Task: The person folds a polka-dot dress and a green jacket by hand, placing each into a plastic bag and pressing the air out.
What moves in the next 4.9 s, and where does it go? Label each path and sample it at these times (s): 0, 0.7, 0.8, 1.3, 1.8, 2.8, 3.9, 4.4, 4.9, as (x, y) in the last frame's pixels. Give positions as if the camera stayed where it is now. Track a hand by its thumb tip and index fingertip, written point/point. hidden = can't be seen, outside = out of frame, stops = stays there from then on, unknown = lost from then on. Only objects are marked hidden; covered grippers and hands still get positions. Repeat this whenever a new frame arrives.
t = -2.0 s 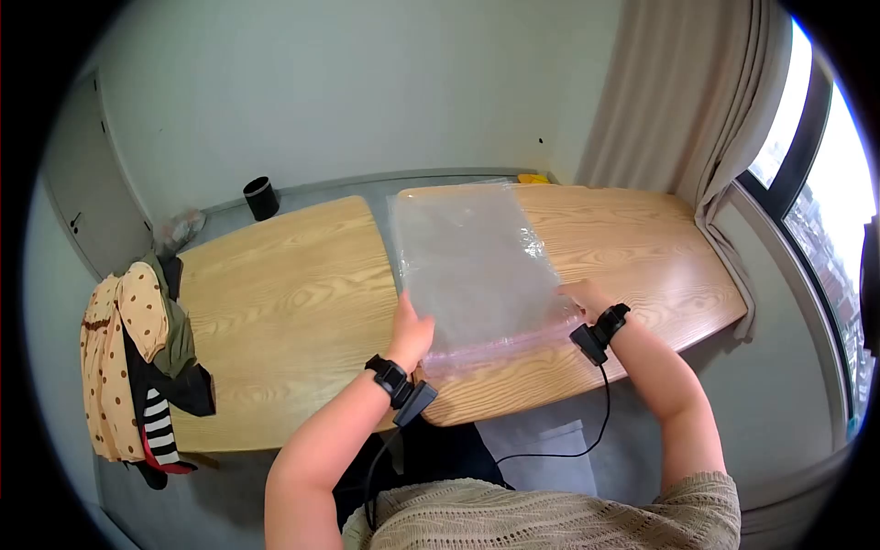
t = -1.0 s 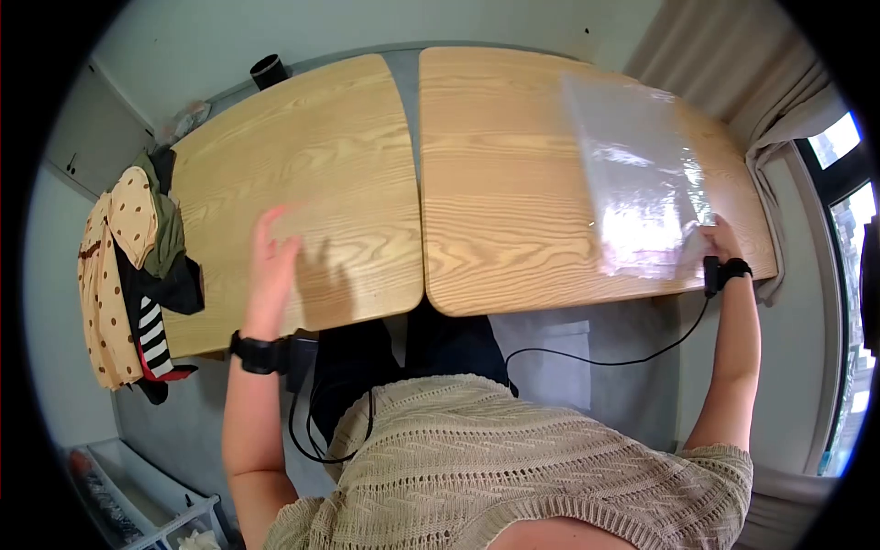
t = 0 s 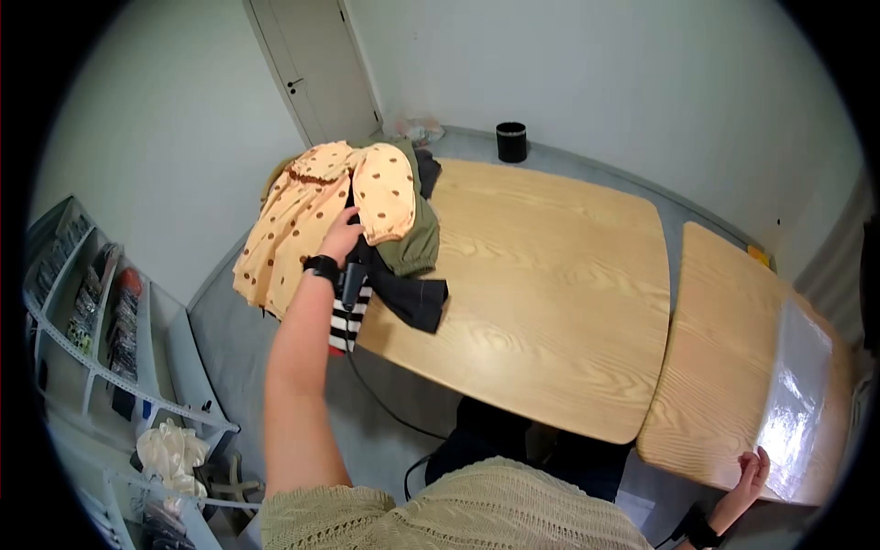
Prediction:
peach polka-dot dress: (316, 209) (324, 224) (365, 238) (554, 321) (525, 304) (636, 335) (636, 339) (642, 359) (623, 359)
left hand: (363, 224)/(359, 207) (537, 158)/(543, 151) (618, 198)/(628, 190) (530, 344)/(547, 314) (419, 350)/(419, 312) (521, 298)/(529, 264) (468, 353)/(491, 328) (469, 368)/(478, 367) (454, 374)/(475, 362)
right hand: (757, 456)/(759, 445) (672, 388)/(668, 374) (669, 379)/(657, 363) (704, 408)/(706, 388) (600, 219)/(600, 225) (741, 307)/(747, 289) (659, 405)/(659, 402) (648, 449)/(659, 427) (635, 456)/(643, 431)

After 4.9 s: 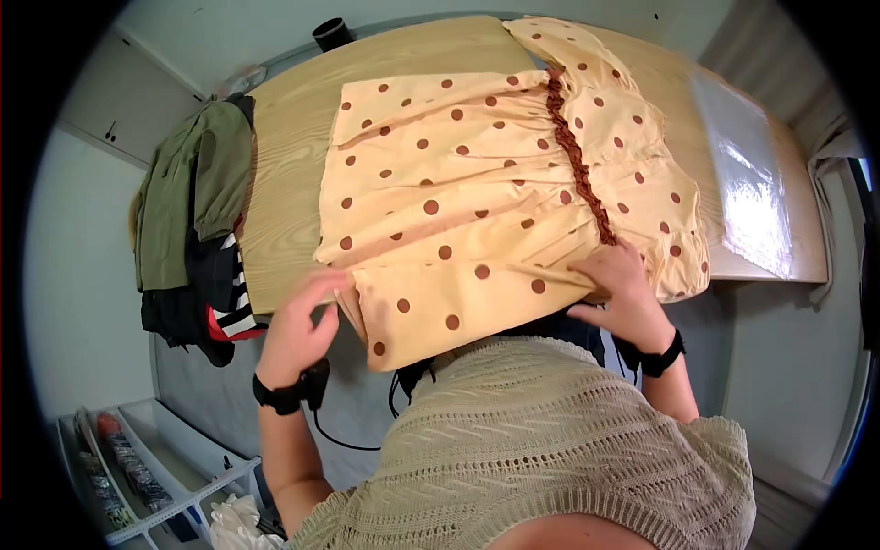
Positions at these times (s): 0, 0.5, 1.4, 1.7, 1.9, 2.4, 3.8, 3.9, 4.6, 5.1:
peach polka-dot dress: (509, 192) (525, 158) (535, 182) (522, 199) (518, 208) (531, 218) (515, 186) (515, 185) (518, 188) (542, 185)
left hand: (330, 307)/(343, 281) (433, 176)/(436, 122) (425, 183)/(437, 151) (440, 362)/(453, 343) (424, 348)/(444, 329) (422, 359)/(431, 343) (356, 290)/(375, 304) (358, 291)/(373, 313) (365, 310)/(373, 317) (354, 306)/(330, 280)
right hand: (586, 296)/(581, 265) (576, 270)/(570, 260) (591, 248)/(590, 238) (589, 242)/(588, 236) (592, 244)/(588, 237) (611, 265)/(602, 235) (594, 226)/(597, 224) (594, 226)/(598, 225) (589, 223)/(597, 223) (699, 272)/(702, 285)

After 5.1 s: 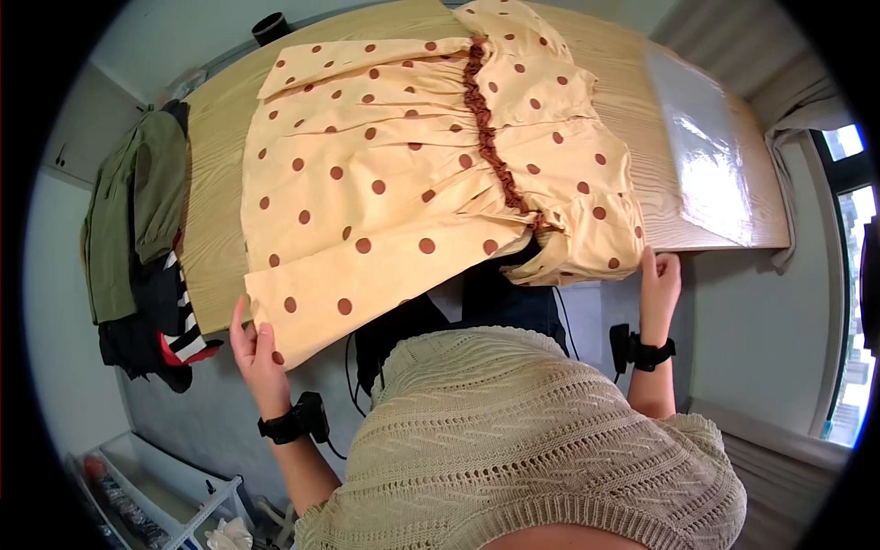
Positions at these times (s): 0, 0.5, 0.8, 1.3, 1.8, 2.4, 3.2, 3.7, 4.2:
peach polka-dot dress: (440, 168) (446, 174) (433, 173) (438, 119) (427, 115) (436, 127) (407, 119) (440, 115) (439, 107)
left hand: (264, 320)/(241, 296) (249, 342)/(245, 298) (233, 330)/(236, 302) (215, 190)/(229, 184) (243, 209)/(253, 209) (240, 212)/(250, 219) (237, 197)/(234, 199) (269, 223)/(266, 188) (269, 220)/(265, 187)
right hand: (642, 246)/(647, 259) (678, 257)/(660, 231) (702, 237)/(680, 217) (700, 132)/(680, 113) (614, 134)/(617, 124) (504, 158)/(503, 121) (469, 151)/(474, 126) (565, 55)/(573, 53) (573, 105)/(592, 95)

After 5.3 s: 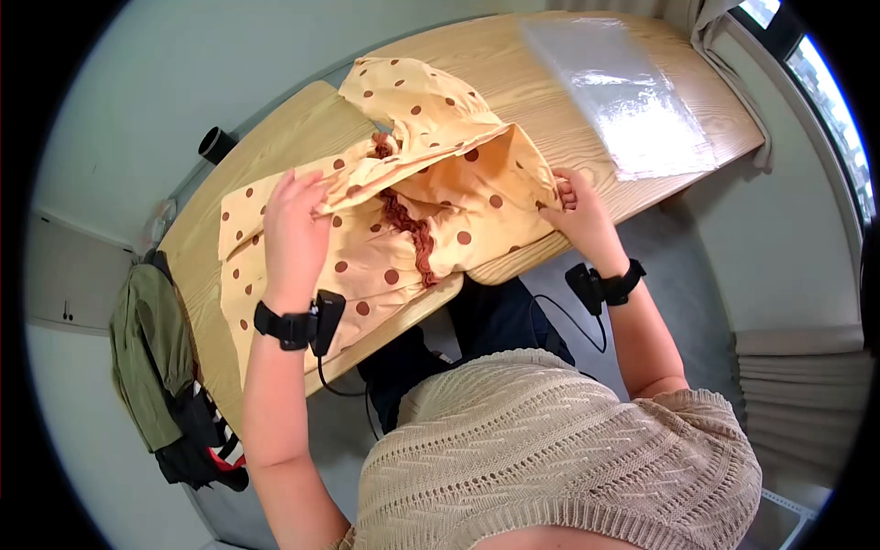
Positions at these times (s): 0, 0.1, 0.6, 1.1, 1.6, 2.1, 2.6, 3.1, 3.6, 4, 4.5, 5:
peach polka-dot dress: (392, 213) (389, 217) (368, 230) (371, 234) (376, 232) (372, 237) (346, 256) (361, 245) (363, 247) stops
left hand: (312, 210)/(322, 182) (282, 212)/(298, 181) (299, 308)/(312, 287) (338, 307)/(339, 273) (337, 309)/(343, 275) (345, 318)/(349, 282) (244, 296)/(243, 269) (237, 264)/(235, 258) (238, 266)/(240, 262) (241, 269)/(242, 259) (225, 237)/(229, 206) (230, 232)/(238, 211)
right hand: (547, 203)/(552, 174) (550, 202)/(552, 188) (554, 209)/(547, 201) (549, 206)/(534, 194) (544, 207)/(531, 195) (461, 246)/(447, 216) (461, 216)/(439, 174) (384, 152)/(376, 148) (383, 162)/(371, 160) (394, 169)/(388, 168) (380, 165)/(388, 148) (384, 179)/(387, 158)

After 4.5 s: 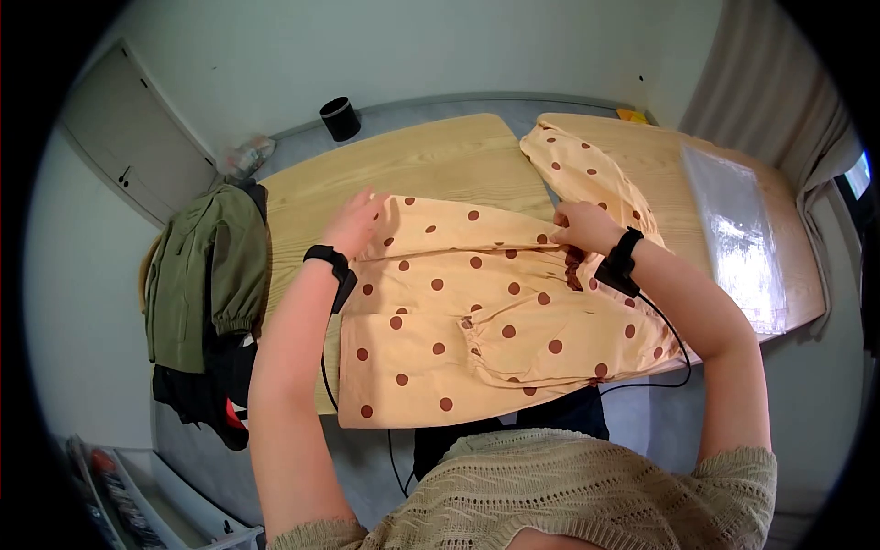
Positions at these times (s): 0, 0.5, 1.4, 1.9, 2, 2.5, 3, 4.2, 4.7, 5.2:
peach polka-dot dress: (512, 300) (514, 301) (504, 302) (522, 304) (529, 301) (529, 286) (586, 298) (583, 309) (572, 294) (543, 299)
left hand: (367, 220)/(386, 192) (371, 217)/(388, 201) (355, 293)/(357, 292) (343, 306)/(353, 298) (355, 294)/(370, 283) (450, 269)/(470, 258) (616, 253)/(650, 202) (657, 432)/(682, 427) (532, 274)/(522, 232) (469, 246)/(465, 213)
right hand: (555, 236)/(564, 223) (557, 252)/(560, 232) (573, 248)/(571, 245) (601, 206)/(601, 204) (613, 162)/(613, 162) (597, 171)/(601, 159) (668, 282)/(656, 276) (670, 234)/(667, 227) (667, 249)/(663, 243) (652, 241)/(659, 215)

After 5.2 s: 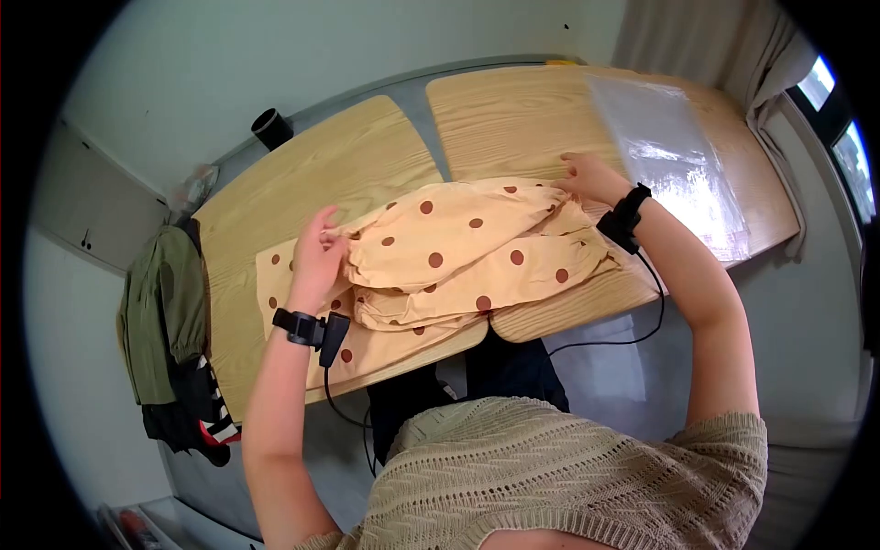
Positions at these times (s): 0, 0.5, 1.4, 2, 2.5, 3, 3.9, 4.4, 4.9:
peach polka-dot dress: (433, 268) (423, 276) (385, 313) (386, 311) (387, 310) (383, 316) (385, 321) (420, 294) (460, 273)
left hand: (343, 234)/(335, 204) (401, 290)/(396, 247) (280, 338)/(275, 335) (287, 329)/(276, 299) (331, 334)/(312, 287) (259, 388)/(267, 396) (277, 381)/(284, 356) (319, 318)/(327, 295) (440, 262)/(441, 253)
right hand: (554, 182)/(563, 153) (447, 251)/(449, 221) (378, 332)/(374, 292) unknown

